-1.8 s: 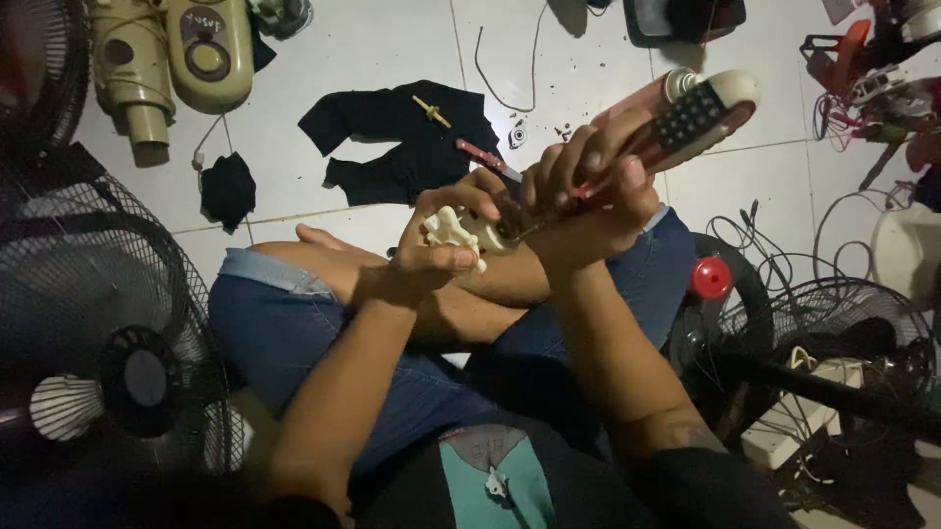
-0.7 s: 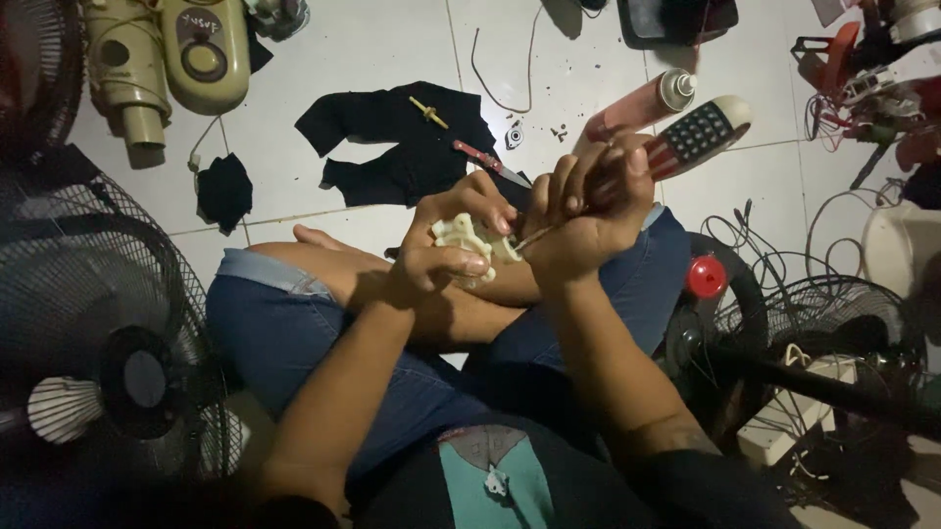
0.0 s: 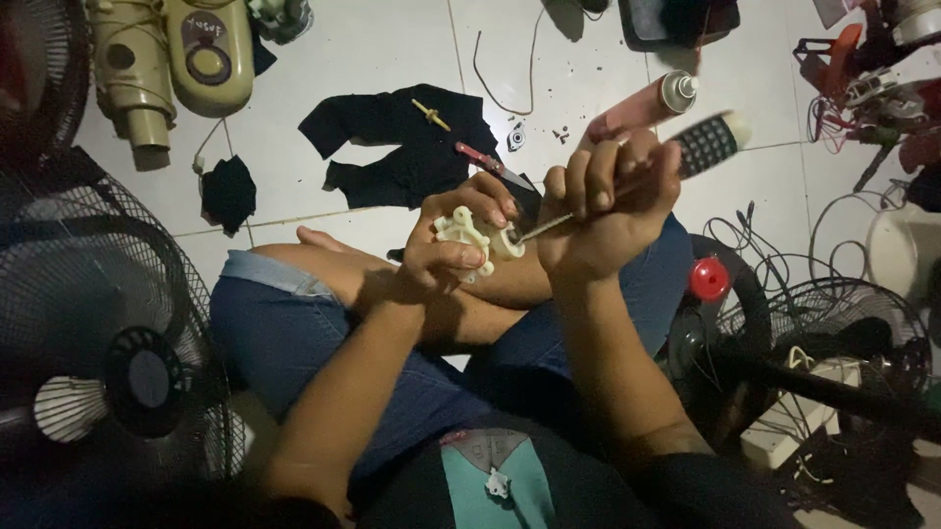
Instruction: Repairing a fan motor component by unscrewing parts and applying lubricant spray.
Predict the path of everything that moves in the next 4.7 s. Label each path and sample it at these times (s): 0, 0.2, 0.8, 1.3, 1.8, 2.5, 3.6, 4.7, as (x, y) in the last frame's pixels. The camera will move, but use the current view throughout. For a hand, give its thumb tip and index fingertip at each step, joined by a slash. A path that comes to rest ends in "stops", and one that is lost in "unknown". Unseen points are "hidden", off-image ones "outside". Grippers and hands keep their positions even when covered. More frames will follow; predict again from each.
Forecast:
white plastic fan gearbox housing: (476, 240) (476, 239) (472, 243) (493, 226) (494, 219) (487, 236) (485, 228) (467, 215)
screwdriver with American flag handle: (637, 179) (638, 181) (630, 182) (666, 195) (675, 197) (669, 187) (661, 190) (559, 193)
left hand: (479, 267)/(500, 226) (479, 265)/(503, 227) (468, 262)/(488, 234) (472, 202)/(494, 193) (515, 252)/(498, 189) (523, 283)/(491, 216) (502, 251)/(495, 208) (500, 230)/(464, 205)
right hand: (683, 157)/(635, 164) (680, 149)/(629, 186) (642, 155)/(610, 194) (679, 171)/(646, 202) (681, 173)/(652, 204) (665, 162)/(640, 197) (660, 159)/(636, 196) (509, 224)/(528, 240)

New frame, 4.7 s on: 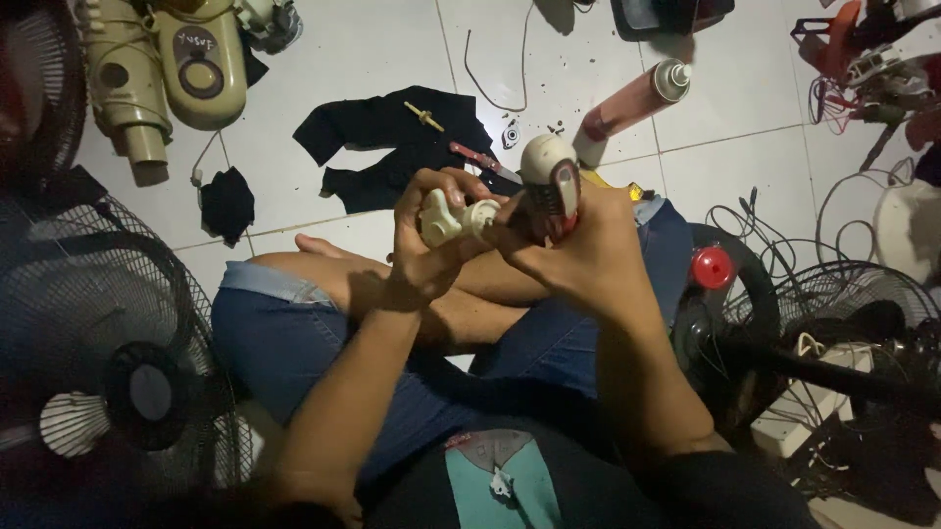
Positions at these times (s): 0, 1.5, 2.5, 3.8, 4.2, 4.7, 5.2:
white plastic fan gearbox housing: (457, 217) (471, 218) (472, 223) (477, 220) (473, 221) (470, 222) (466, 226)
screwdriver with American flag handle: (547, 191) (649, 157) (645, 161) (630, 174) (627, 168) stops
left hand: (491, 231)/(454, 208) (464, 226)/(458, 199) (461, 228)/(468, 201) (477, 223)/(478, 205) (481, 225)/(477, 205) (487, 228)/(476, 210) (487, 232)/(468, 211)
right hand: (498, 224)/(517, 241) (639, 134)/(613, 186) (616, 142)/(601, 178) (603, 168)/(584, 201) (589, 171)/(573, 205) (593, 164)/(581, 204) (601, 155)/(589, 195)

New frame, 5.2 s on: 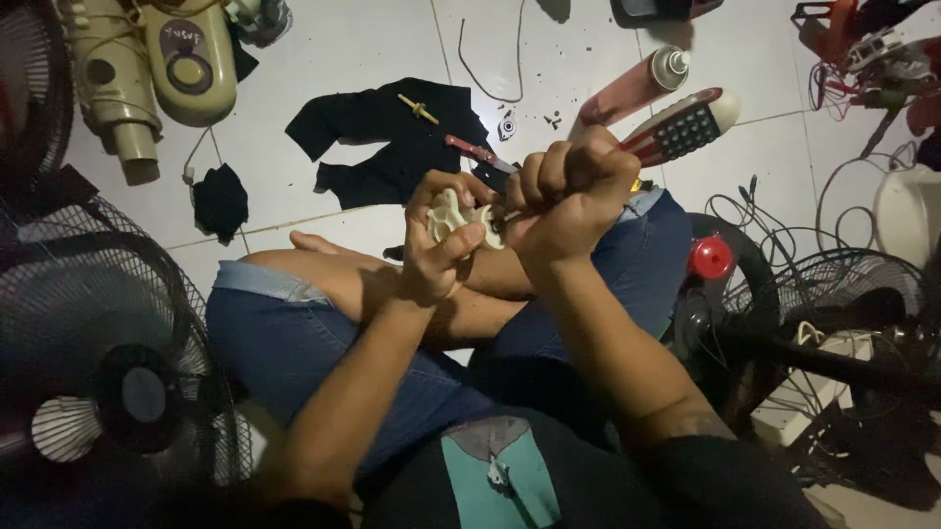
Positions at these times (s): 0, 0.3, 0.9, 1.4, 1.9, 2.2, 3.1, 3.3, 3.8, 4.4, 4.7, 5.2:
white plastic fan gearbox housing: (462, 220) (460, 220) (460, 221) (465, 224) (476, 233) (475, 230) (456, 216) (459, 216) stops
screwdriver with American flag handle: (623, 157) (623, 156) (622, 161) (626, 163) (641, 169) (640, 173) (622, 174) (622, 172) (622, 180) (612, 171) (607, 172) (622, 192)
right hand: (599, 146)/(587, 187) (593, 144)/(589, 181) (599, 143)/(589, 185) (600, 148)/(590, 191) (597, 157)/(590, 201) (603, 167)/(585, 205) (571, 159)/(575, 196) (581, 157)/(572, 180) (585, 165)/(582, 196) (587, 153)/(583, 191) (591, 156)/(582, 192) (580, 176)/(574, 205)

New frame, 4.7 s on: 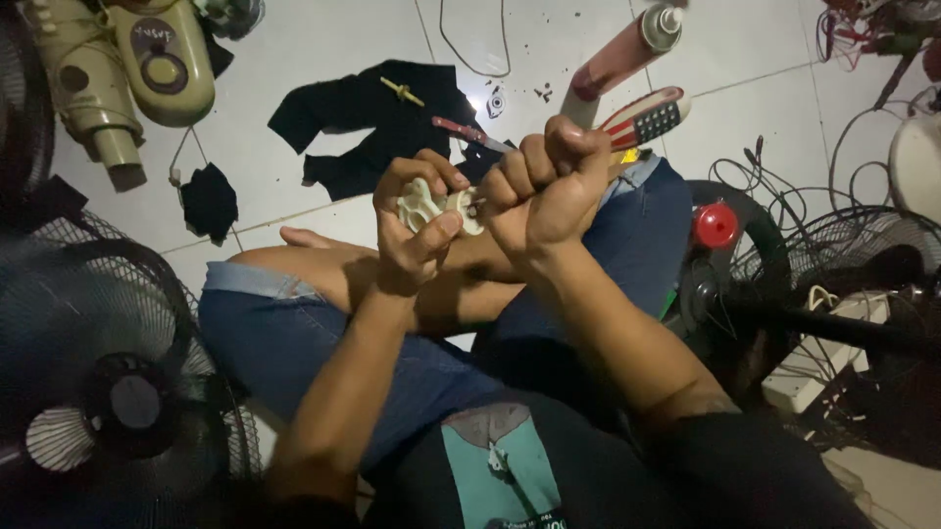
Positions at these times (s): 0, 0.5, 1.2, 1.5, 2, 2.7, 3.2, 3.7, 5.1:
white plastic fan gearbox housing: (437, 207) (445, 207) (450, 205) (446, 205) (448, 204) (512, 284) (546, 340) (512, 357) (498, 232)
screwdriver with American flag handle: (593, 147) (610, 167) (618, 147) (612, 145) (614, 143) (772, 211) (847, 292) (805, 314) (787, 31)
left hand: (461, 218)/(438, 200) (476, 215)/(452, 199) (466, 216)/(439, 196) (464, 217)/(438, 194) (455, 213)/(434, 194) (504, 320)/(478, 258) (533, 346)/(517, 313) (539, 360)/(501, 336) (486, 226)/(483, 195)
right hand: (574, 131)/(568, 169) (565, 152)/(562, 183) (563, 126)/(578, 168) (554, 125)/(567, 167) (561, 128)/(563, 149) (715, 199)/(698, 242) (778, 278)/(751, 310) (717, 322)/(692, 347) (738, 31)/(674, 85)

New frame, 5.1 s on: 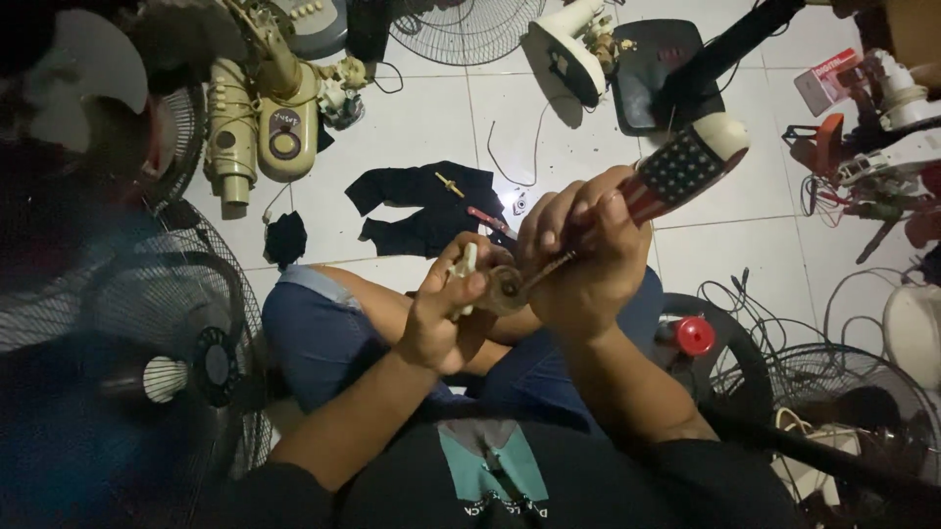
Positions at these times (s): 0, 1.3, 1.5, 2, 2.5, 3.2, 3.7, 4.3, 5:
white plastic fan gearbox housing: (490, 285) (493, 296) (492, 296) (495, 298) (489, 284) (493, 271) (487, 278) (451, 264) (463, 265)
screwdriver with American flag handle: (638, 201) (631, 216) (631, 217) (641, 241) (646, 227) (651, 228) (653, 236) (520, 266) (543, 248)
left hand: (482, 279)/(486, 260) (491, 281)/(493, 268) (488, 278)/(491, 266) (493, 277)/(503, 258) (481, 266)/(493, 231) (495, 265)/(493, 244) (495, 241)/(486, 247) (475, 234)/(454, 236) (482, 243)/(456, 239)
right hand: (613, 197)/(587, 216) (616, 227)/(595, 250) (608, 214)/(597, 248) (619, 250)/(600, 271) (644, 224)/(617, 252) (655, 214)/(625, 243) (645, 219)/(614, 250) (501, 278)/(524, 272) (501, 282)/(513, 278)

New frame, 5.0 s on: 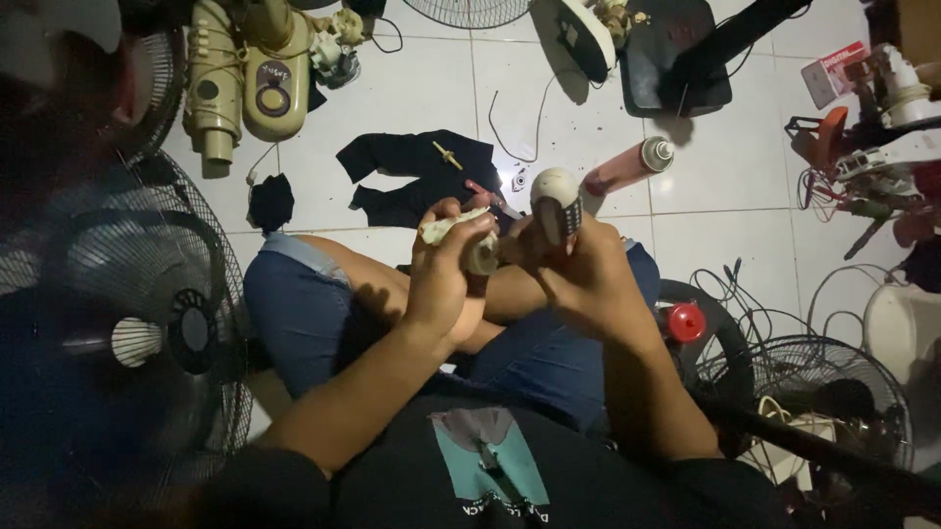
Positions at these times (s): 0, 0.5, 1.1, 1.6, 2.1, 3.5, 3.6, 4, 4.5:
white plastic fan gearbox housing: (463, 240) (462, 238) (460, 233) (452, 234) (441, 240) (464, 246) (468, 247) (474, 247) (486, 254)
screwdriver with American flag handle: (553, 223) (543, 235) (549, 246) (562, 230) (566, 248) (547, 267) (545, 263) (533, 248) (642, 232)
left hand: (484, 217)/(456, 212) (487, 209)/(457, 213) (481, 200)/(450, 204) (483, 215)/(442, 216) (482, 225)/(434, 223) (482, 220)/(458, 218) (487, 216)/(465, 216) (483, 214)/(490, 213) (491, 225)/(495, 221)
right hand: (505, 258)/(520, 253) (498, 247)/(503, 240) (495, 252)/(497, 237) (491, 258)/(500, 250) (483, 263)/(491, 254) (486, 260)/(496, 273) (487, 256)/(508, 260) (487, 249)/(496, 254) (647, 226)/(609, 249)

